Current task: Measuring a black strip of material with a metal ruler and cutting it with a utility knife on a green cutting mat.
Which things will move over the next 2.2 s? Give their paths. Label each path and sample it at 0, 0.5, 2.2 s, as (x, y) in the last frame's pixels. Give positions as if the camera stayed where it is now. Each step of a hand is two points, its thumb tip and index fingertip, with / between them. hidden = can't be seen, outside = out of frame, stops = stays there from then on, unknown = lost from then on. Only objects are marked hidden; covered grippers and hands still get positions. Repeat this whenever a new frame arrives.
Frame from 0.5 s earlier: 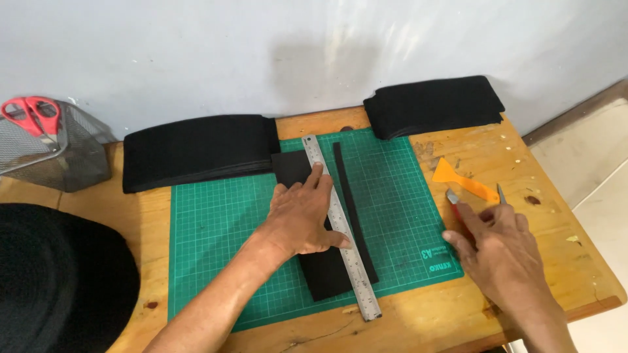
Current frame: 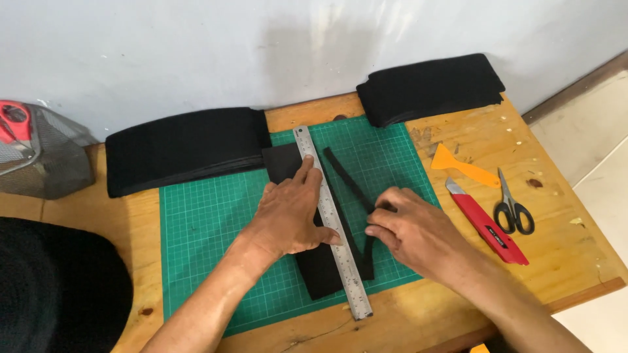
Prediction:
thin black offcut strip: (367, 206) (393, 222) hidden
left hand: (337, 243)/(316, 191) (338, 247)/(318, 188) (300, 206)/(259, 175)
right hand: (371, 230)/(374, 230) (409, 257)/(405, 258) (562, 254)/(566, 246)

